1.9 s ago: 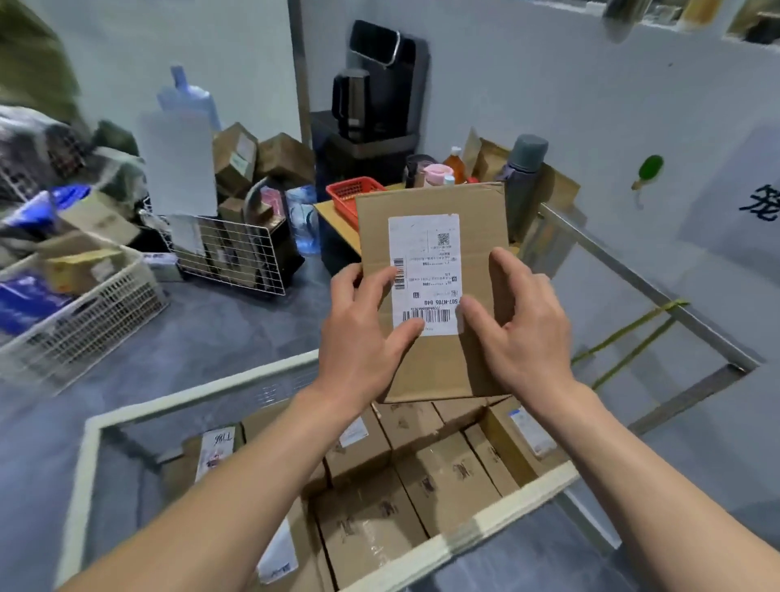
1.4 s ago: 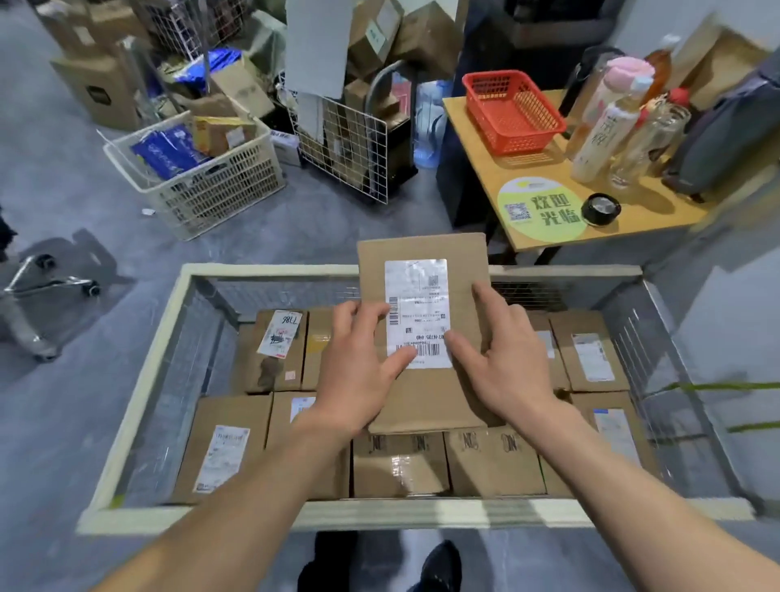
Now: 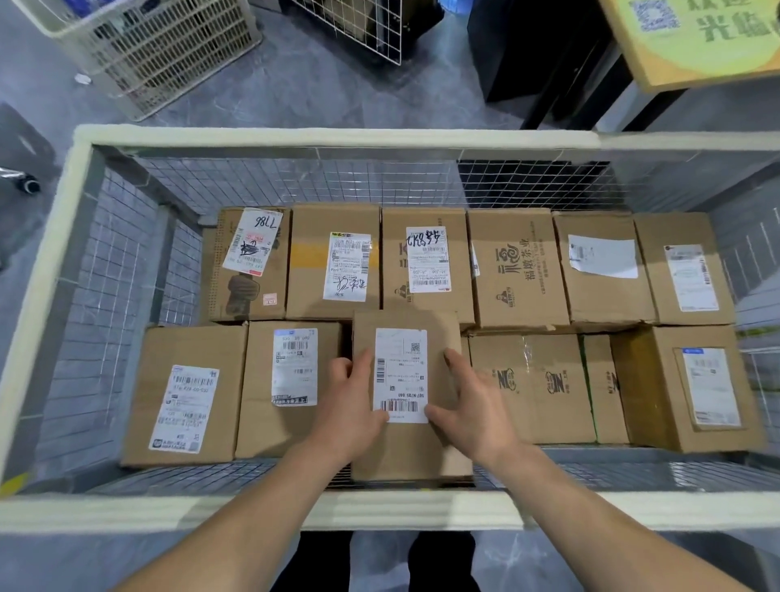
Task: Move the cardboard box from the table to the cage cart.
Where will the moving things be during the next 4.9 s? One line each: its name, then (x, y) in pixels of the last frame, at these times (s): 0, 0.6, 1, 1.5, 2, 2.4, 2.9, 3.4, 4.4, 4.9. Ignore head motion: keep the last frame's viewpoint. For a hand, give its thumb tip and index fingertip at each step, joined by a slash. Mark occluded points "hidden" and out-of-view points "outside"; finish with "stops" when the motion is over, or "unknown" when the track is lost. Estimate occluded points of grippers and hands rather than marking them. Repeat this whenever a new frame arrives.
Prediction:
cardboard box with white shipping label: (408, 394) (382, 389) (384, 392) (421, 394) (431, 390) (429, 382) (434, 318) (416, 285) (452, 386) (400, 391)
left hand: (384, 409)/(376, 345) (352, 405)/(355, 345) (356, 402)/(356, 347) (398, 392)/(373, 329) (393, 380)/(372, 332) (395, 351)/(391, 324) (382, 298)/(356, 233) (397, 298)/(370, 249) (409, 373)/(371, 359) (350, 402)/(339, 355)
right hand: (427, 406)/(446, 347) (412, 399)/(414, 346) (407, 397)/(421, 338) (444, 370)/(465, 328) (454, 352)/(467, 322) (467, 356)/(463, 336) (453, 277)/(461, 253) (438, 299)/(471, 258) (485, 366)/(533, 326) (433, 410)/(451, 350)

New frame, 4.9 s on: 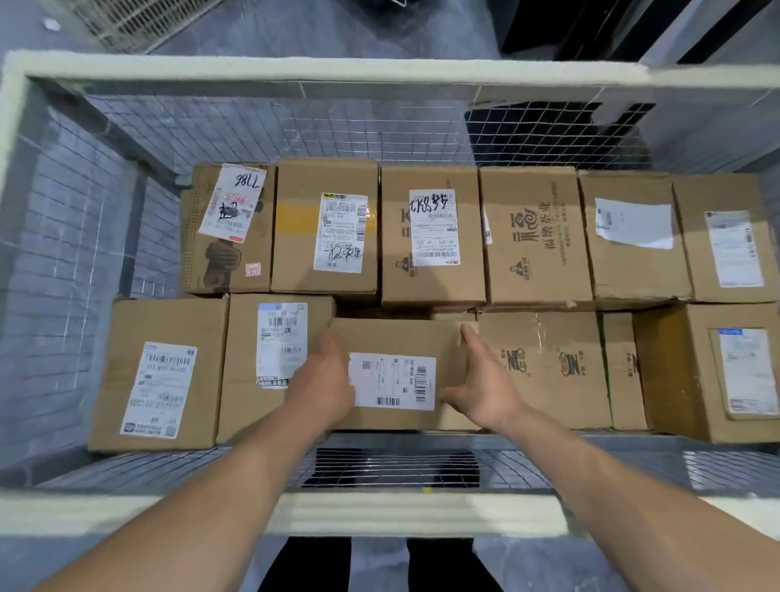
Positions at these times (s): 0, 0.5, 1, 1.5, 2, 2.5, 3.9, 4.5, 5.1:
cardboard box with white shipping label: (400, 373) (399, 376) (409, 381) (438, 394) stops
left hand: (344, 384)/(332, 332) (334, 390)/(339, 343) (369, 368)/(359, 305) outside unknown
right hand: (437, 394)/(458, 328) (452, 393)/(451, 337) (458, 390)/(477, 327) unknown

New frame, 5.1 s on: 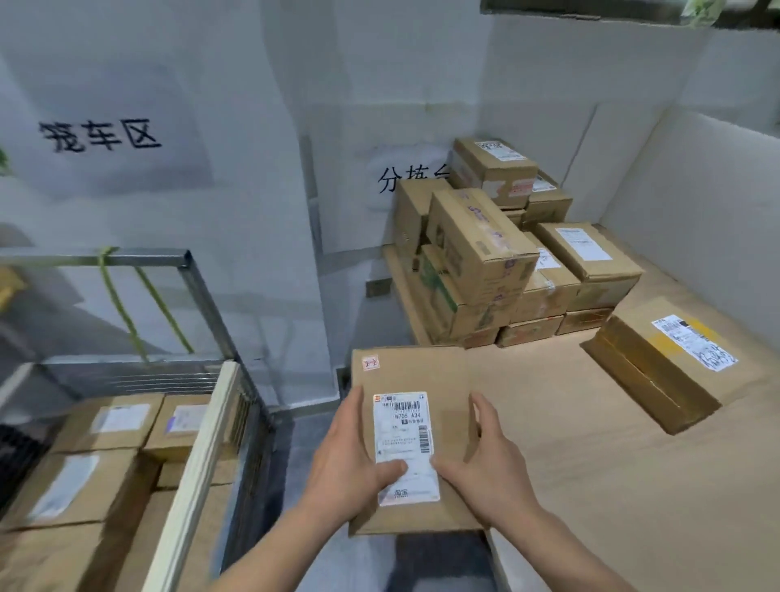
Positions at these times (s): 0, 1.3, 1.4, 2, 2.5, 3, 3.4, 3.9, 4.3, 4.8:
cardboard box with white label and small pink sticker: (412, 439) outside outside outside (67, 552) (118, 554) (136, 570) (138, 571) (141, 561) (89, 547)
left hand: (407, 465)/(371, 379) outside outside outside (52, 585)/outside (105, 585)/outside (124, 584)/outside outside (110, 580)/outside (29, 577)/outside
right hand: (434, 460)/(466, 392) outside outside outside (49, 537)/(22, 510) (101, 536)/(76, 520) (142, 537)/(96, 540) (143, 535)/(98, 544) (133, 541)/(102, 531) (53, 527)/(45, 507)

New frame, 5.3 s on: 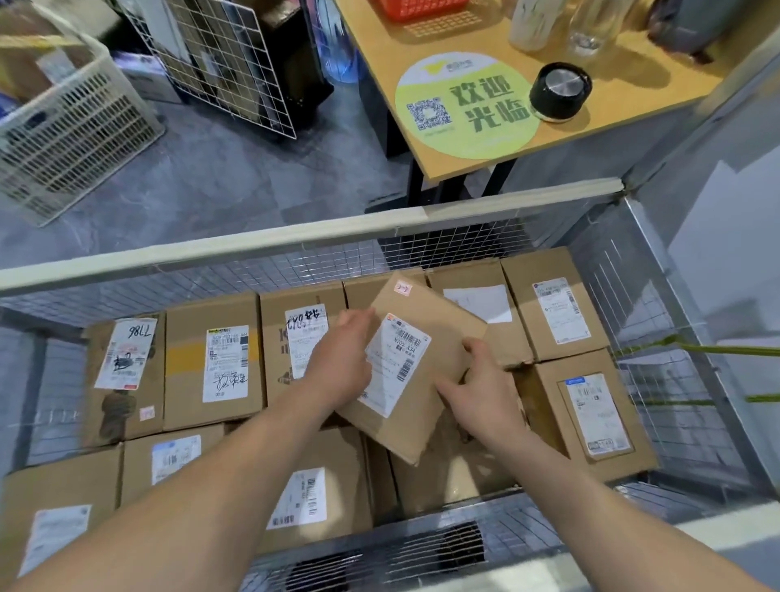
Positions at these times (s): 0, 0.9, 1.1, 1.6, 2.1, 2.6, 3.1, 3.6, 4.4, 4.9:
cardboard box with white label and small pink sticker: (406, 364) (467, 439) (469, 457) (433, 453) (422, 452) (438, 452) stops
left hand: (363, 358)/(372, 306) (421, 442)/(365, 376) (424, 465)/(375, 398) (389, 462)/(360, 404) (371, 464)/(362, 415) (392, 448)/(373, 409) (485, 456)/(490, 409) (506, 468)/(510, 419) (566, 438)/(544, 403) (584, 448)/(548, 403)
right hand: (437, 380)/(465, 341) (509, 432)/(549, 353) (511, 452)/(545, 377) (474, 452)/(492, 385) (473, 456)/(484, 392) (511, 438)/(512, 406) (558, 452)/(532, 412) (572, 459)/(542, 414) (605, 406)/(610, 388) (601, 413)/(596, 383)

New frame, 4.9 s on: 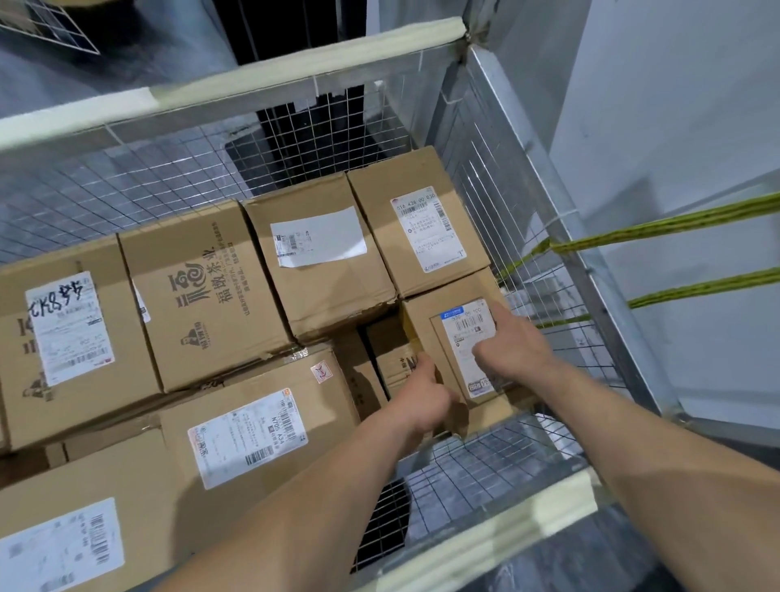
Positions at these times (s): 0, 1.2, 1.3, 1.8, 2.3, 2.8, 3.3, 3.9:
left hand: (456, 398)/(421, 347) (409, 416)/(386, 324) (422, 423)/(395, 314) unknown
right hand: (479, 349)/(475, 313) (529, 347)/(537, 305) (533, 347)/(563, 290) unknown

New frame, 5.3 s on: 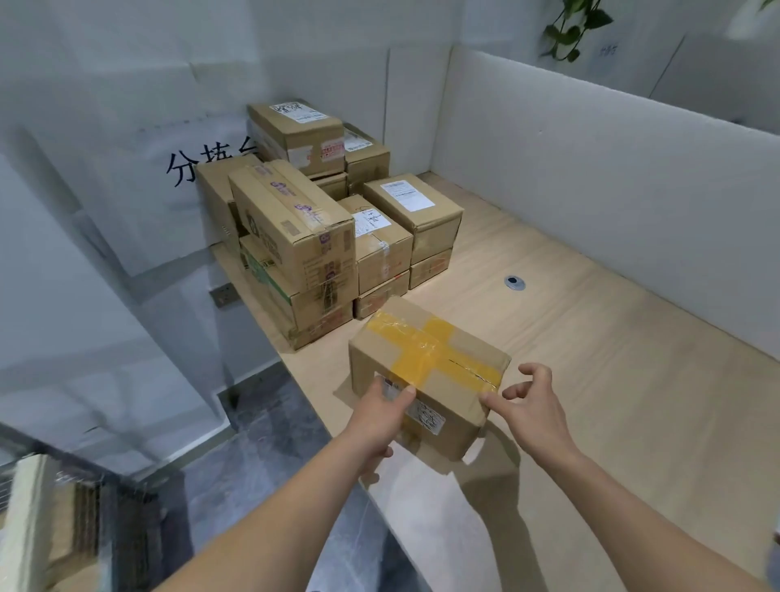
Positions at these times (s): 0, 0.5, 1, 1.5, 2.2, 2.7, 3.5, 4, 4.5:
cardboard box with crossed yellow tape: (427, 372) (410, 384) (299, 433) outside outside outside outside outside outside
left hand: (411, 379)/(382, 368) (397, 386)/(382, 374) (267, 430)/(250, 433) outside outside outside outside outside outside
right hand: (481, 394)/(519, 366) (436, 412)/(438, 374) (307, 438)/(328, 397) outside outside outside outside outside outside

